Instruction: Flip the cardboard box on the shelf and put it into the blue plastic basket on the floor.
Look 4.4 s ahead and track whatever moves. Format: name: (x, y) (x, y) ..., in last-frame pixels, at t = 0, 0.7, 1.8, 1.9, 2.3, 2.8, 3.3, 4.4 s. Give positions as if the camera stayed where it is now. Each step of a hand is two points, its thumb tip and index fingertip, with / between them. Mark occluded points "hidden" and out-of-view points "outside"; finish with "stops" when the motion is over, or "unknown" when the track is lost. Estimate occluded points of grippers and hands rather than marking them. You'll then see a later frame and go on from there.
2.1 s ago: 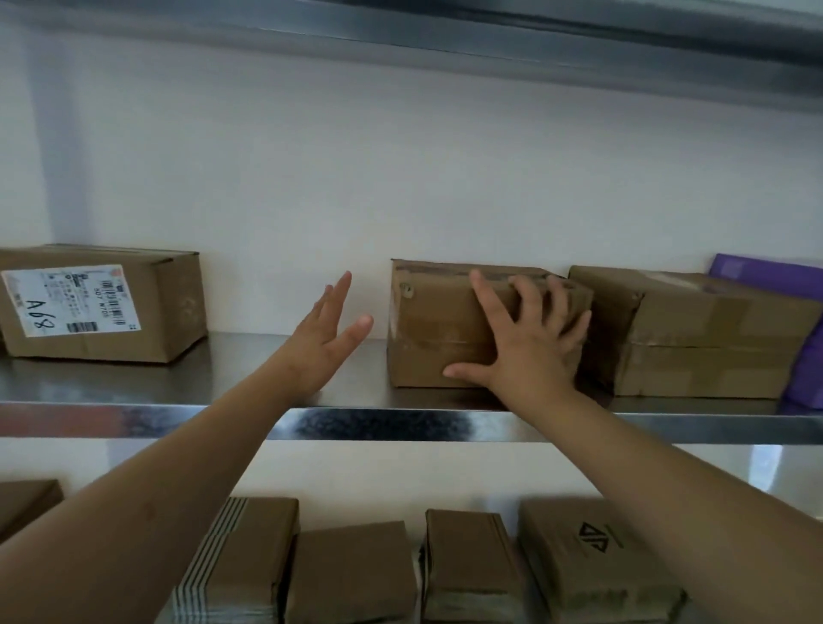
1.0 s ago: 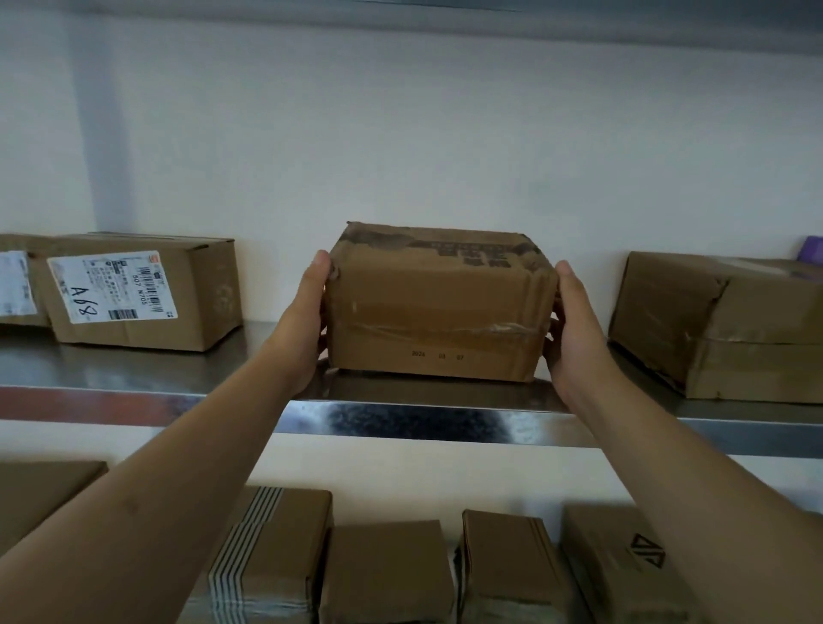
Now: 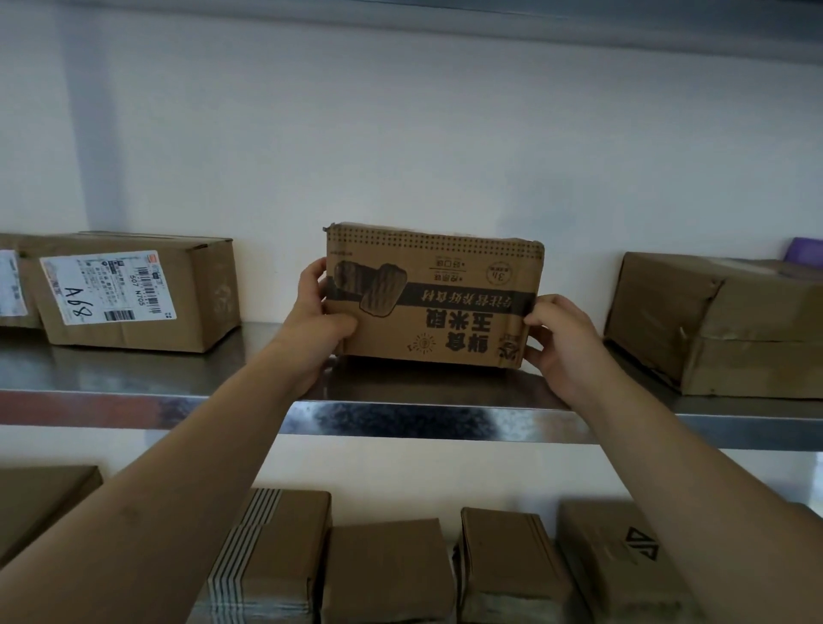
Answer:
cardboard box with corn print: (432, 296) (436, 292) (430, 310) (432, 313) (436, 291) (444, 280) (400, 267) (422, 269)
left hand: (347, 325)/(342, 261) (307, 248)/(343, 262) (319, 339)/(345, 272) (318, 321)/(340, 269) (324, 281)/(355, 260) (349, 263)/(350, 264) (332, 264)/(285, 242) (357, 248)/(399, 273)
right hand: (524, 318)/(535, 315) (554, 269)/(521, 278) (526, 320)/(514, 306) (531, 308)/(517, 304) (561, 269)/(524, 273) (553, 294)/(538, 285) (474, 343)/(524, 252) (494, 289)/(463, 314)

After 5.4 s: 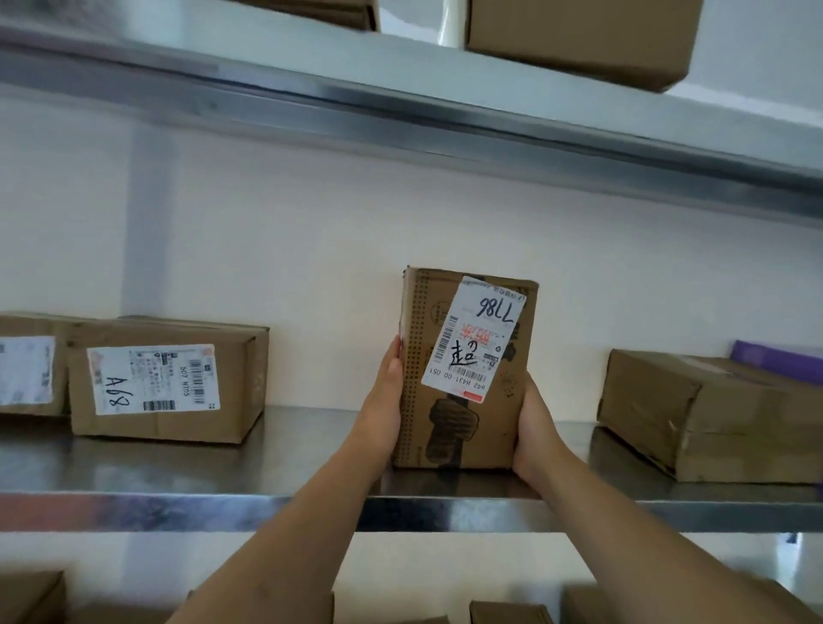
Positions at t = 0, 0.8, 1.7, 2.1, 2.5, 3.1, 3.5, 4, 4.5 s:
cardboard box with corn print: (464, 371) outside hidden hidden hidden hidden hidden hidden hidden
left hand: (401, 352)/(421, 339) (439, 569)/(507, 582) unknown
right hand: (510, 360)/(473, 368) (660, 529)/(588, 565) unknown

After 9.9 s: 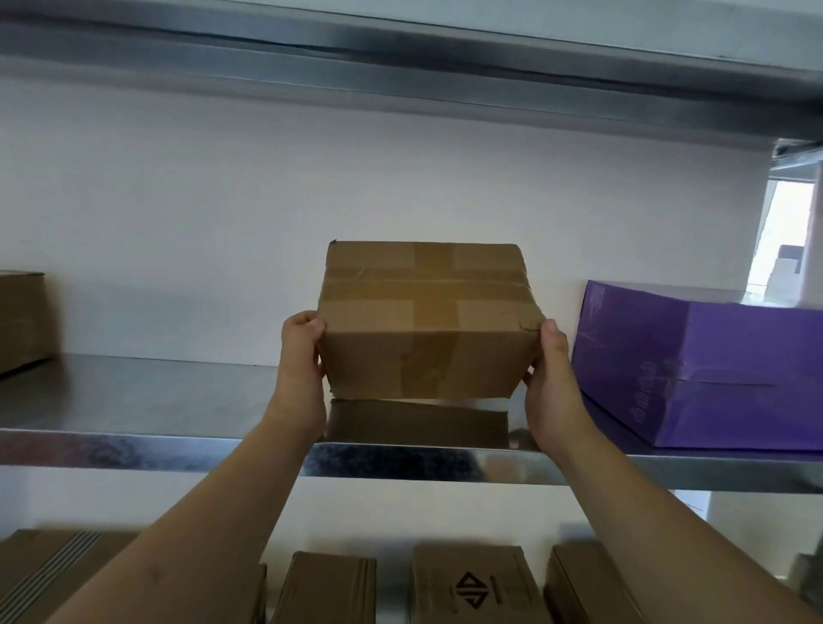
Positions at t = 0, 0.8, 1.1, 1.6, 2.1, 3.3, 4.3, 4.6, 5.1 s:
plain taped cardboard box with yellow-marked label: (428, 322) (432, 357) (427, 342) (420, 320) (404, 325) (397, 319) (381, 379) outside outside
left hand: (318, 319)/(329, 313) (299, 305)/(346, 323) (284, 300)/(342, 320) (305, 316)/(322, 310) (277, 306)/(292, 317) (332, 318)/(357, 324) (256, 381)/(304, 395) outside unknown
right hand: (547, 316)/(522, 321) (541, 328)/(516, 334) (540, 318)/(518, 315) (503, 336)/(533, 305) (455, 385)/(506, 302) (452, 338)/(440, 342) (470, 417)/(437, 405) outside outside

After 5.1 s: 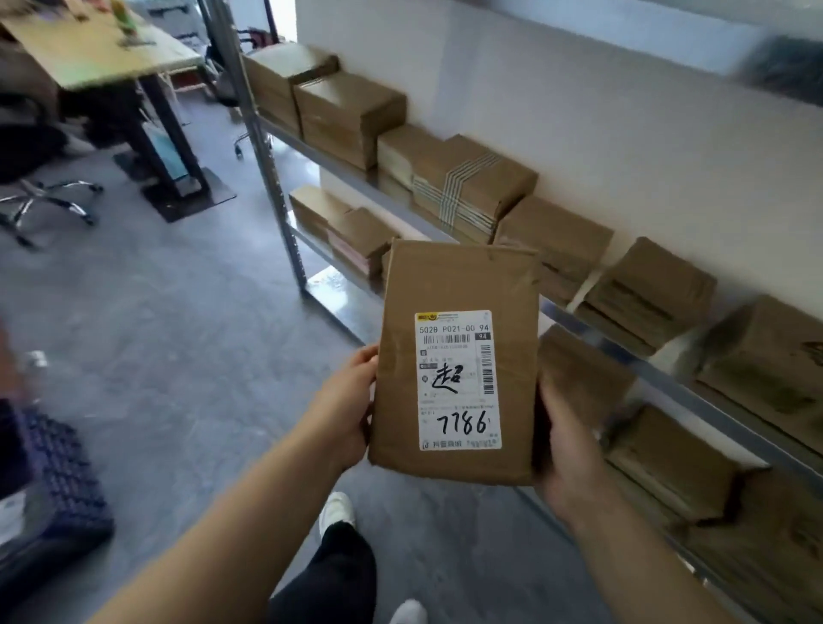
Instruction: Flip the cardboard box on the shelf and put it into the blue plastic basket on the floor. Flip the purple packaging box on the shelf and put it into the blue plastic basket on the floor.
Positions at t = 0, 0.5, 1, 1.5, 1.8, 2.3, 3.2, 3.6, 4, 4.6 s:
plain taped cardboard box with yellow-marked label: (457, 363) (120, 372) outside outside outside outside outside outside outside outside
left hand: (392, 357)/(406, 350) (50, 389)/(92, 377) outside outside outside outside outside outside outside outside
right hand: (536, 365)/(494, 371) (169, 353)/(171, 368) outside outside outside outside outside outside (7, 472)/outside outside

